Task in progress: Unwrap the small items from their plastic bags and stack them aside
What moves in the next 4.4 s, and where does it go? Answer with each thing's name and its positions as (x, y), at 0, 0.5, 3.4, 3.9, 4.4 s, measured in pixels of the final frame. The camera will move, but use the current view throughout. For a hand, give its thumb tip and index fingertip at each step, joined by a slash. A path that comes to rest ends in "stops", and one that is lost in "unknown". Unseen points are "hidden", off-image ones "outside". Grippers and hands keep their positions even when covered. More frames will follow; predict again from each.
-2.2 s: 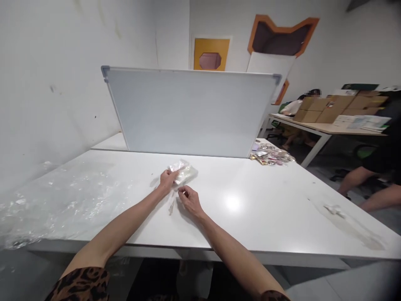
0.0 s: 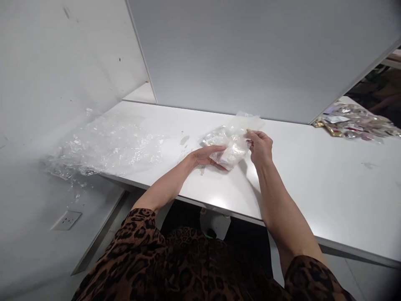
clear plastic bag: (237, 142) (222, 153) hidden hidden hidden
small pink and white box: (231, 154) (223, 145) hidden hidden (332, 113)
left hand: (227, 145)/(234, 150) (222, 140)/(231, 141) (119, 152)/(75, 145) (175, 174)/(167, 160) (171, 175)/(168, 163)

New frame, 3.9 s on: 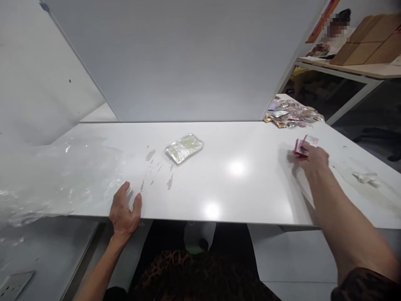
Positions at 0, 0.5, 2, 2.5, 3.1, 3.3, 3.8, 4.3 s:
clear plastic wrapping sheet: (184, 149) (184, 149) (202, 145) (202, 148) (199, 152) (200, 155) (202, 161) (191, 156)
silver and green foil sachet: (184, 149) (184, 149) (201, 145) (202, 148) (200, 152) (201, 156) (202, 163) (195, 163)

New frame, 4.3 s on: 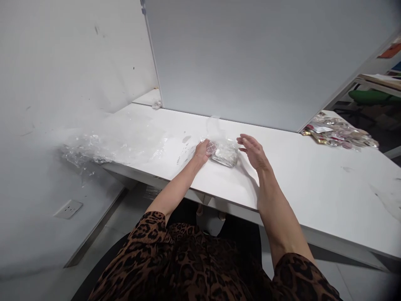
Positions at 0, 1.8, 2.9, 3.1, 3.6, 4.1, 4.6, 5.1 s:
clear plastic wrapping sheet: (222, 146) (230, 145) (224, 155) (218, 156) (220, 156) (216, 154) (217, 155) (222, 158)
silver and green foil sachet: (224, 153) (230, 157) (230, 157) (243, 156) (254, 156) (254, 162) (253, 160) (293, 168)
left hand: (211, 139)/(210, 142) (209, 140)/(209, 143) (211, 131)/(212, 133) (211, 131)/(212, 134) (206, 130)/(208, 131) (207, 131)/(207, 134) (203, 133)/(204, 135) (199, 131)/(200, 134)

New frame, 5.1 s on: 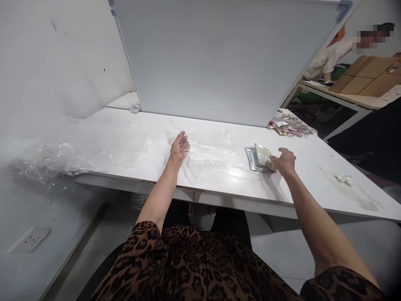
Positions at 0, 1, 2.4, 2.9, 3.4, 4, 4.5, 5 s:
clear plastic wrapping sheet: (207, 156) (173, 152) hidden hidden hidden hidden hidden hidden
crumpled heap of clear plastic: (75, 155) (75, 155) (182, 173) (190, 162) (197, 153) (182, 160) (188, 171) (209, 164)
left hand: (183, 132)/(184, 134) (160, 146)/(158, 148) (189, 172)/(192, 157) unknown
right hand: (267, 153)/(273, 148) (201, 167)/(201, 158) (200, 170)/(198, 164) unknown

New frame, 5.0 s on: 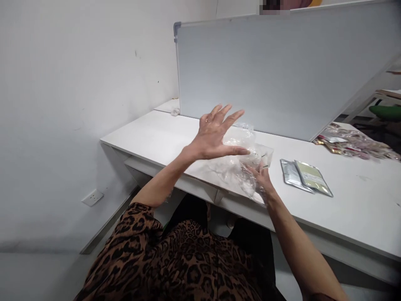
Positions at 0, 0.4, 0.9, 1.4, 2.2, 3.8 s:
silver foil sachet: (293, 175) (293, 175) (293, 175) (293, 175) (291, 169) (323, 179)
crumpled heap of clear plastic: (238, 163) (232, 164) (152, 105) (163, 96) stops
left hand: (250, 151)/(243, 120) (228, 173)/(224, 142) (155, 120)/(111, 110) (178, 118)/(169, 106) (223, 153)/(225, 144) (220, 154)/(223, 148)
right hand: (242, 164)/(242, 154) (242, 161)/(244, 151) (234, 177)/(240, 165) unknown

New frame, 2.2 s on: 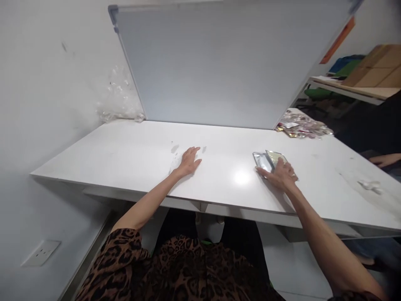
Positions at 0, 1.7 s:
silver foil sachet: (264, 163) (290, 169)
right hand: (258, 165)/(279, 158) (288, 162)/(291, 154)

